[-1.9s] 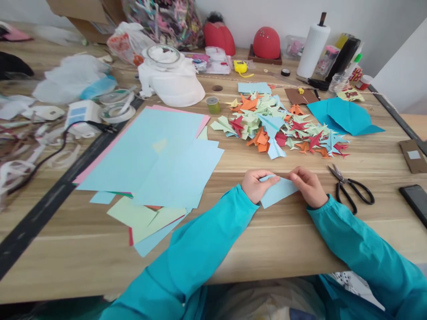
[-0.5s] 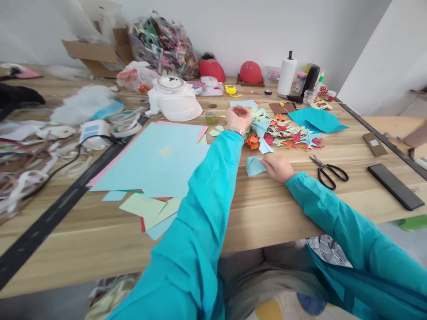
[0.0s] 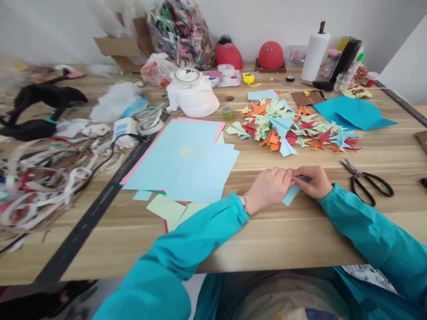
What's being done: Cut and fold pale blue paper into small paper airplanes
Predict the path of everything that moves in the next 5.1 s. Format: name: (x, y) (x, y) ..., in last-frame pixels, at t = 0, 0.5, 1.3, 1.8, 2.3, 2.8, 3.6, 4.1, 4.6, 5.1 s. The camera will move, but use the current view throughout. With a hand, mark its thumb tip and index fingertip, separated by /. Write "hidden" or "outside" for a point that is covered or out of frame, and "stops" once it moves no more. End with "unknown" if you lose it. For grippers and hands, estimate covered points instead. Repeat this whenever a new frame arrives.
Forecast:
small pale blue paper sheet: (291, 194) (294, 188) (293, 188) (292, 188) (292, 182) (291, 163) (292, 159) (288, 162) (291, 154) (290, 155)
left hand: (294, 183)/(293, 173) (289, 178)/(291, 177) (289, 176)/(286, 183) (292, 174)/(280, 182) (292, 169)/(278, 177) (282, 158)/(273, 168) (289, 164)/(282, 161) (288, 163)/(283, 168) (287, 165)/(283, 163) (287, 164)/(283, 162)
right hand: (291, 178)/(289, 181) (293, 174)/(292, 177) (291, 175)/(291, 180) (291, 175)/(298, 181) (297, 163)/(307, 176) (305, 153)/(306, 170) (291, 169)/(291, 166) (288, 174)/(291, 175) (293, 167)/(293, 166) (290, 172)/(285, 169)

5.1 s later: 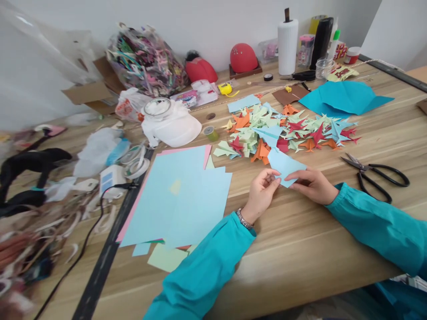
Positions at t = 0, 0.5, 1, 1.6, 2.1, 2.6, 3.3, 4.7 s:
left hand: (284, 179)/(280, 176) (289, 185)/(284, 178) (287, 184)/(285, 183) (291, 183)/(281, 176) (289, 180)/(284, 178) (291, 181)/(284, 181) (295, 184)/(286, 183) (292, 181)/(281, 181)
right hand: (289, 186)/(284, 182) (288, 187)/(285, 180) (289, 181)/(288, 182) (290, 180)/(291, 159) (289, 185)/(290, 181) (289, 183)/(295, 179) (288, 182)/(297, 179) (289, 180)/(290, 174)

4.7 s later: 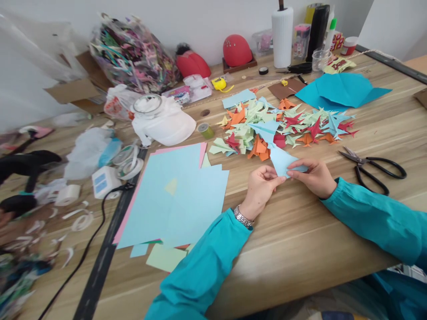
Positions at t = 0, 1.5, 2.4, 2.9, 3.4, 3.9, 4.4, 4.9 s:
left hand: (289, 177)/(278, 177) (287, 176)/(285, 186) (288, 175)/(286, 186) (287, 174)/(284, 185) (286, 174)/(283, 186) (286, 174)/(283, 187) (288, 177)/(282, 193) (286, 175)/(287, 186)
right hand: (286, 176)/(287, 170) (287, 174)/(286, 168) (287, 176)/(291, 181) (291, 169)/(287, 176) (294, 163)/(288, 179) (298, 159)/(292, 181) (286, 179)/(291, 182) (289, 172)/(292, 173)

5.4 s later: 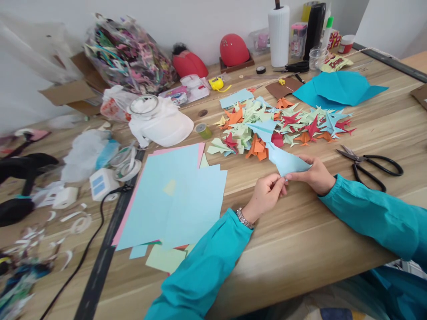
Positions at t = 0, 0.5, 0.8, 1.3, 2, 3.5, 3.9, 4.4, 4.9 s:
small pale blue paper sheet: (287, 162) (286, 162) (286, 162) (285, 164) (282, 161) (280, 169) (284, 173) (286, 173) (286, 160)
left hand: (287, 178)/(286, 191) (288, 180)/(285, 192) (288, 181)/(283, 193) (287, 178)/(284, 190) (287, 175)/(282, 186) (284, 174)/(277, 197) (285, 176)/(277, 194) (261, 161)/(264, 177) (280, 173)/(277, 167)
right hand: (286, 179)/(287, 164) (284, 178)/(286, 166) (284, 180)/(284, 166) (287, 168)/(287, 166) (287, 167)/(289, 177) (285, 180)/(290, 188) (280, 188)/(282, 186) (283, 185)/(289, 184) (288, 166)/(289, 179)

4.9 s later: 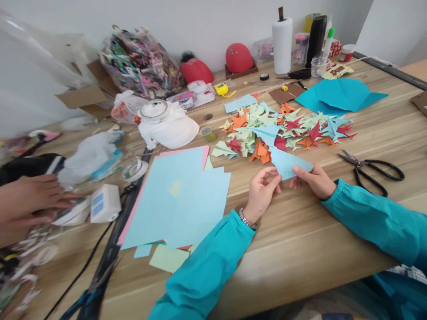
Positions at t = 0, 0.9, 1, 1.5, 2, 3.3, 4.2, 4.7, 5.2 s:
small pale blue paper sheet: (289, 164) (296, 176) (296, 176) (296, 177) (295, 175) (294, 184) (286, 183) (286, 184) (286, 187)
left hand: (283, 176)/(279, 171) (286, 177)/(284, 183) (287, 178)/(284, 187) (281, 173)/(281, 183) (277, 172)/(280, 179) (289, 180)/(284, 187) (280, 173)/(277, 171) (284, 178)/(282, 170) (286, 180)/(283, 174)
right hand: (291, 170)/(292, 182) (287, 183)/(286, 177) (287, 182)/(286, 178) (286, 180)/(285, 179) (287, 178)/(286, 177) (285, 190)/(288, 191) (287, 177)/(289, 181) stops

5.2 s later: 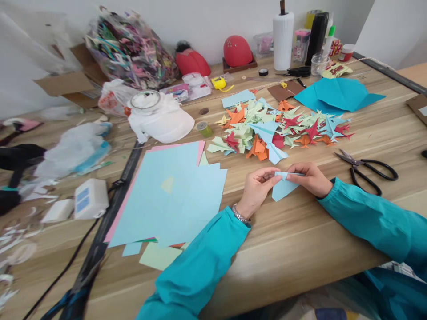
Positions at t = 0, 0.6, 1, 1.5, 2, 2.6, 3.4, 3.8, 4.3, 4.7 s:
left hand: (284, 177)/(281, 171) (283, 178)/(282, 173) (285, 180)/(285, 174) (285, 180)/(285, 174) (288, 182)/(287, 179) (285, 182)/(284, 180) (284, 176)/(282, 177) (285, 177)/(282, 178) (285, 176)/(282, 177) (285, 177)/(281, 181)

